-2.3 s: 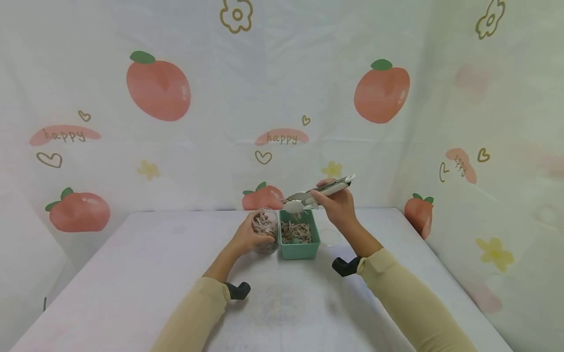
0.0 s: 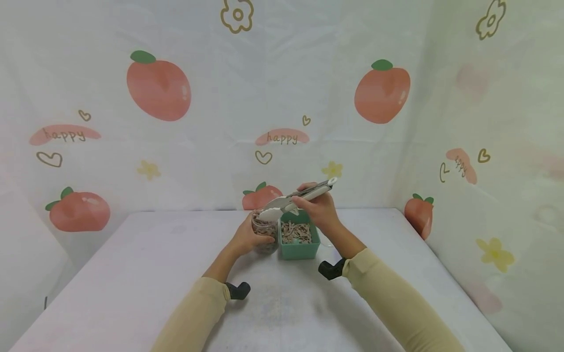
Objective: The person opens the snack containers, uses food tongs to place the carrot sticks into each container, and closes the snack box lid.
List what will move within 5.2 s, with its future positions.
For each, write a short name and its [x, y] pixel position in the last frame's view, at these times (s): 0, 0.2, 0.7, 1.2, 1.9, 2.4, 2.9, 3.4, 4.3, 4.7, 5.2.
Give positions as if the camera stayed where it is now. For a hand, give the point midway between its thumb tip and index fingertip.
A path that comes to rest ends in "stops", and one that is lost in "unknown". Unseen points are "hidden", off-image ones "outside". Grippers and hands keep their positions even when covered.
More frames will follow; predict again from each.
white-tipped metal food tongs: [298, 198] [301, 195] [304, 193] [295, 196] [294, 197] [294, 199] [304, 193] [322, 195] [317, 216] stops
right hand: [292, 195] [295, 193] [298, 191] [289, 196] [287, 197] [285, 199] [299, 190] [318, 192] [313, 214] stops

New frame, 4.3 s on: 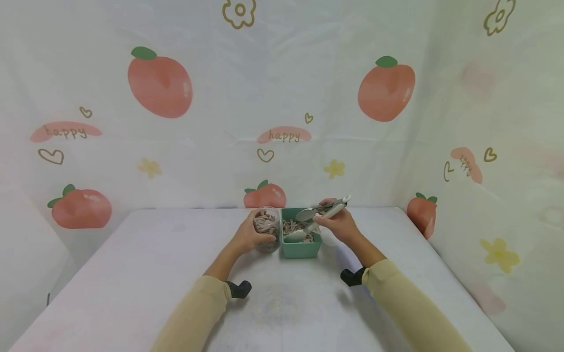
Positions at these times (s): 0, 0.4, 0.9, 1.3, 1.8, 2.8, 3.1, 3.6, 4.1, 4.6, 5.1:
white-tipped metal food tongs: [319, 215] [317, 216] [316, 216] [313, 216] [312, 215] [321, 206] [322, 202] [318, 191] [309, 187] [300, 195] [302, 200]
clump of pale brown food strips: hidden hidden hidden [291, 225] [291, 222] [295, 214] [292, 209] [285, 197] [273, 191] [265, 197] [267, 204]
right hand: [315, 213] [313, 214] [312, 213] [308, 214] [306, 213] [317, 205] [317, 199] [312, 187] [303, 183] [295, 191] [298, 197]

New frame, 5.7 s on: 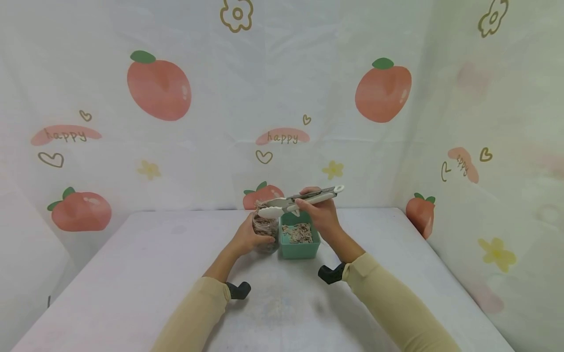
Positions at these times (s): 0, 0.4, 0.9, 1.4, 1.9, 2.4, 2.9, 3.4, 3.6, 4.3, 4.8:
white-tipped metal food tongs: [300, 200] [300, 204] [304, 206] [305, 204] [303, 199] [300, 200] [300, 200] [313, 196] [318, 196] [344, 196] [355, 201]
right hand: [295, 198] [297, 200] [299, 202] [302, 200] [298, 197] [295, 198] [296, 197] [310, 192] [315, 192] [341, 190] [355, 196]

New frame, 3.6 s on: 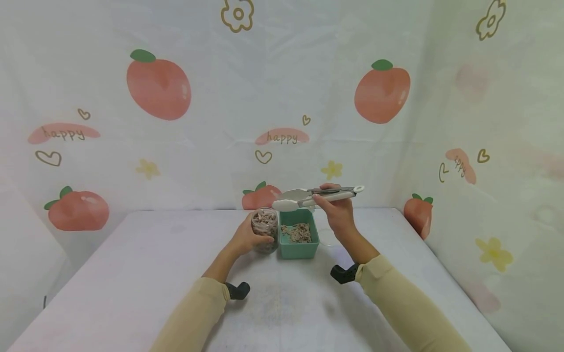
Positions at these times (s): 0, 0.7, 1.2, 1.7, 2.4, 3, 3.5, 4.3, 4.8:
white-tipped metal food tongs: [317, 197] [343, 196] [354, 201] [361, 209] [365, 217] [367, 227] [366, 236] [368, 243] [369, 241]
right hand: [315, 192] [340, 191] [354, 197] [360, 204] [368, 214] [375, 228] [382, 238] [382, 241] [379, 230]

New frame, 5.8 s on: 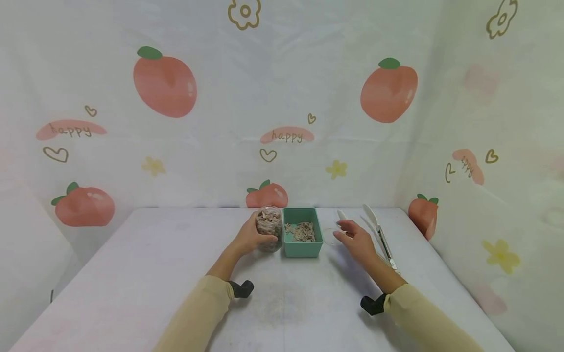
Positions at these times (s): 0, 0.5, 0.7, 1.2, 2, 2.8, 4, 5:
clear round plastic lid: [332, 236] [332, 236] [332, 236] [332, 236] [333, 235] [332, 225] [312, 207] [273, 212]
right hand: [335, 229] [324, 229] [323, 229] [323, 234] [325, 236] [327, 224] [303, 206] [267, 216]

